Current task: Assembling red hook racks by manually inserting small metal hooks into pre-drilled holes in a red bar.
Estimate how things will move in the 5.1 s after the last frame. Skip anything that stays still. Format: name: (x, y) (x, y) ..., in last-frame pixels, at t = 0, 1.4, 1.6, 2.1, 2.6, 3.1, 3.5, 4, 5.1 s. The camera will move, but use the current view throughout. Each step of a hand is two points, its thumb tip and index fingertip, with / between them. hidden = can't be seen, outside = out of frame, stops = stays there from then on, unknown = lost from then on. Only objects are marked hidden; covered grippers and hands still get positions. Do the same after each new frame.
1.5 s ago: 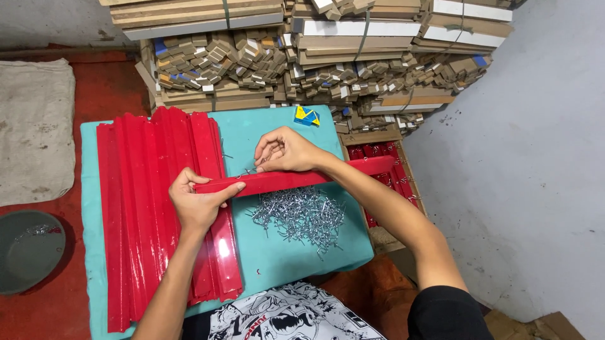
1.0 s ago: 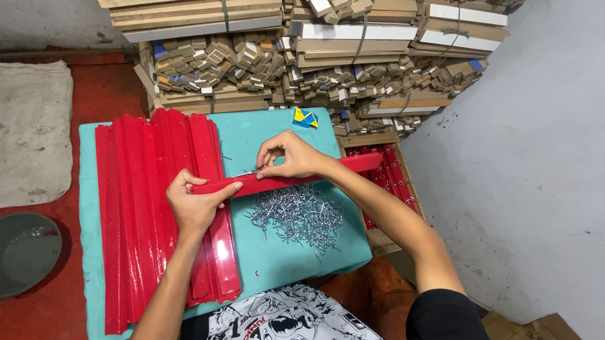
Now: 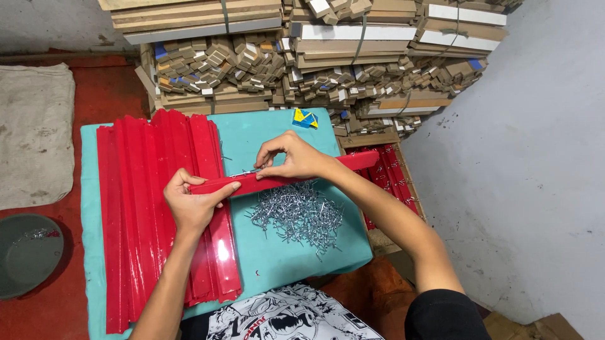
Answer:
long red bar: (285, 177) (261, 160) (265, 167) (284, 188) (271, 211) (263, 202) (260, 204) (259, 212) (259, 213)
small metal hook: hidden hidden hidden hidden hidden (269, 147) (277, 141) (262, 129) (248, 116)
small metal screw eye: (255, 171) (199, 184) (212, 199) hidden hidden hidden hidden hidden hidden
left hand: (234, 184)/(200, 184) (198, 190)/(173, 202) (208, 209)/(195, 216) (263, 230)/(266, 207) (279, 161)/(250, 145) (253, 154)/(221, 135) (253, 159)/(231, 137) (247, 150)/(232, 140) (250, 154)/(230, 132)
right hand: (256, 177)/(255, 167) (317, 129)/(320, 145) (316, 125)/(321, 143) (307, 128)/(308, 139) (266, 144)/(265, 156) (268, 139)/(270, 136) (264, 142)/(282, 137) (260, 124)/(267, 119) (251, 113)/(257, 101)

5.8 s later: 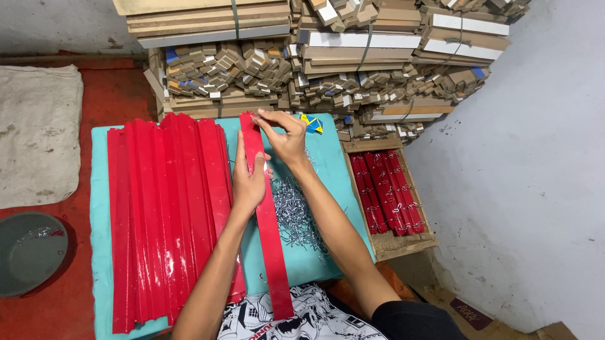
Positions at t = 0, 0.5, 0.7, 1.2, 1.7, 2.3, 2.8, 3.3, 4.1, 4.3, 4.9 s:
small metal hook: hidden hidden hidden hidden hidden hidden hidden hidden (307, 167) (310, 160) (291, 155)
left hand: (258, 155)/(239, 132) (263, 157)/(243, 133) (263, 160)/(244, 136) (264, 160)/(246, 137) (267, 159)/(248, 134) (269, 167)/(249, 142) (267, 191)/(249, 168) (268, 193)/(249, 169) (263, 190)/(242, 167) (261, 190)/(240, 167) (268, 190)/(248, 166)
right hand: (255, 118)/(257, 113) (257, 119)/(259, 115) (259, 122)/(261, 118) (263, 123)/(265, 119) (260, 124)/(266, 114) (259, 128)/(266, 112) (314, 160)/(316, 161) (308, 170)/(306, 167) (306, 172)/(305, 164) (312, 161)/(309, 155) (290, 150)/(299, 149)

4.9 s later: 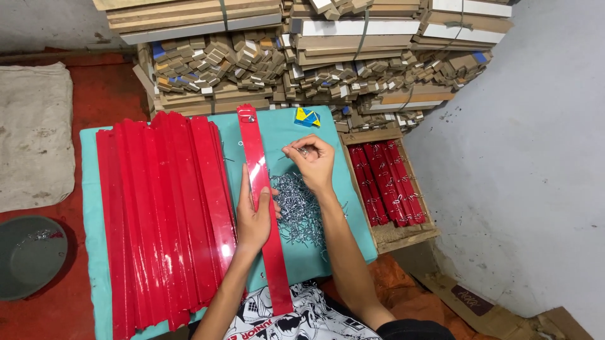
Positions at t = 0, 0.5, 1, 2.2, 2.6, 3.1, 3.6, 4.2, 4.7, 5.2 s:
long red bar: (266, 208) (268, 210) (268, 209) (270, 210) (271, 213) (272, 213) (268, 207) (275, 183) (273, 186) (269, 181)
small metal hook: (250, 118) (253, 118) (253, 118) (257, 121) (258, 123) (260, 122) (254, 115) (271, 95) (271, 100) (264, 93)
small metal hook: (286, 153) (267, 155) (265, 154) (265, 159) (264, 163) (267, 163) (260, 160) (273, 137) (272, 138) (266, 133)
left hand: (264, 191)/(242, 166) (266, 191)/(245, 166) (266, 190)/(246, 166) (270, 192)/(250, 167) (270, 193)/(251, 169) (272, 195)/(253, 168) (268, 190)/(246, 164) (279, 202)/(263, 177) (276, 205)/(261, 179) (272, 201)/(256, 176)
right hand: (285, 148)/(294, 146) (266, 154)/(274, 148) (264, 157)/(265, 146) (264, 162)/(269, 157) (263, 165)/(265, 160) (269, 166)/(287, 166) (277, 159)/(284, 144) (272, 141)/(279, 125) (310, 139)/(312, 132) (310, 170)/(308, 166)

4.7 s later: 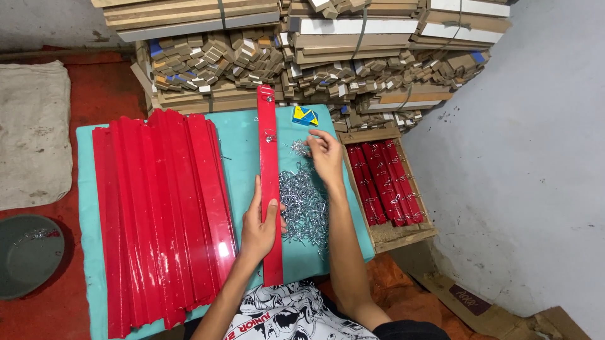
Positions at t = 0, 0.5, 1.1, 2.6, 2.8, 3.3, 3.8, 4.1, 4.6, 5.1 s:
long red bar: (270, 184) (266, 180) (267, 183) (266, 184) (265, 182) (263, 173) (263, 173) (263, 173) (260, 172) (256, 170)
small metal hook: (268, 98) (261, 91) (262, 95) (260, 96) (259, 96) (256, 83) (254, 81) (254, 80) (251, 83) (247, 78)
small metal hook: (269, 137) (264, 132) (265, 135) (263, 136) (261, 135) (258, 124) (258, 122) (258, 121) (254, 122) (251, 117)
small metal hook: hidden hidden (302, 163) (286, 161) (288, 161) (271, 164) (271, 160) (272, 161) (265, 163) (254, 164)
left hand: (273, 203)/(258, 177) (269, 199)/(253, 174) (271, 201)/(255, 177) (270, 201)/(253, 177) (268, 200)/(252, 175) (266, 190)/(249, 165) (267, 189)/(249, 164) (267, 188)/(249, 163) (265, 188)/(247, 163) (262, 185)/(243, 160)
right hand: (308, 138)/(309, 131) (307, 169)/(306, 165) (302, 166)/(299, 159) (288, 164)/(287, 160) (288, 162)/(289, 159) (273, 159)/(276, 156) (276, 154)/(279, 151) (276, 152)/(279, 148) (263, 159)/(263, 158) (255, 163)/(255, 162)

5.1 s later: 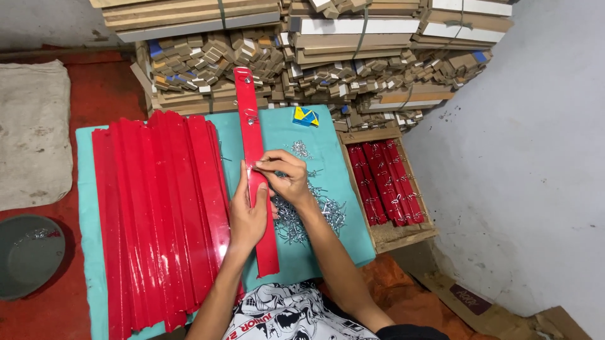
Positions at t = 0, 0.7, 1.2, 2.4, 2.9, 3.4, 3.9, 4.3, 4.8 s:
long red bar: (255, 172) (269, 168) (266, 146) (256, 150) (261, 152) (253, 147) (249, 142) stops
small metal hook: (247, 79) (266, 74) (264, 54) (251, 62) (258, 68) (242, 61) (238, 58) stops
small metal hook: (251, 119) (268, 116) (265, 93) (252, 99) (259, 103) (246, 97) (242, 93) stops
small metal hook: (253, 166) (270, 165) (266, 141) (256, 143) (262, 145) (251, 139) (248, 136) stops
small metal hook: hidden hidden hidden hidden (292, 155) (283, 157) (265, 172) stops
left hand: (261, 187)/(242, 162) (275, 188)/(255, 162) (271, 191)/(255, 166) (263, 193)/(246, 170) (267, 195)/(252, 170) (260, 196)/(243, 165) (257, 194)/(240, 163) stops
right hand: (255, 165)/(255, 164) (270, 145)/(264, 148) (271, 123)/(264, 127) (290, 159)/(288, 160) (294, 155)/(291, 154) (284, 154)/(284, 147) (266, 169)/(273, 168) (265, 170)/(271, 166) (265, 167)/(269, 163)

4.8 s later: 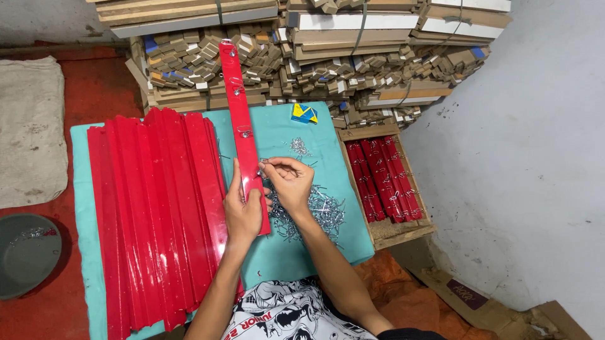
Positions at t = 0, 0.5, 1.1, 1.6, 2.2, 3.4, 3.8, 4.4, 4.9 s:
long red bar: (245, 140) (246, 139) (246, 141) (248, 138) (255, 123) (248, 124) stops
small metal hook: (232, 53) (233, 53) (236, 53) (238, 49) (252, 33) (238, 36) (234, 30) (232, 37) (231, 40)
small metal hook: (237, 90) (239, 90) (240, 90) (243, 88) (253, 73) (242, 73) (238, 68) (237, 72) (236, 75)
small metal hook: (244, 133) (245, 133) (247, 133) (248, 132) (255, 117) (248, 115) (245, 112) stops
small metal hook: (260, 169) (250, 176) (251, 177) (252, 177) (256, 163) (254, 160) (252, 157) stops
left hand: (254, 192)/(236, 161) (244, 194)/(232, 164) (240, 196)/(232, 165) (249, 193)/(238, 159) (262, 198)/(242, 170) (276, 219)/(249, 167) (276, 213)/(247, 161) stops
right hand: (263, 164)/(268, 161) (251, 174)/(254, 173) (250, 176)/(253, 176) (270, 162)/(263, 155) (255, 138)/(252, 146) (302, 139)/(302, 138) (296, 167)/(293, 156) (296, 158)/(293, 147) (301, 154)/(295, 148)

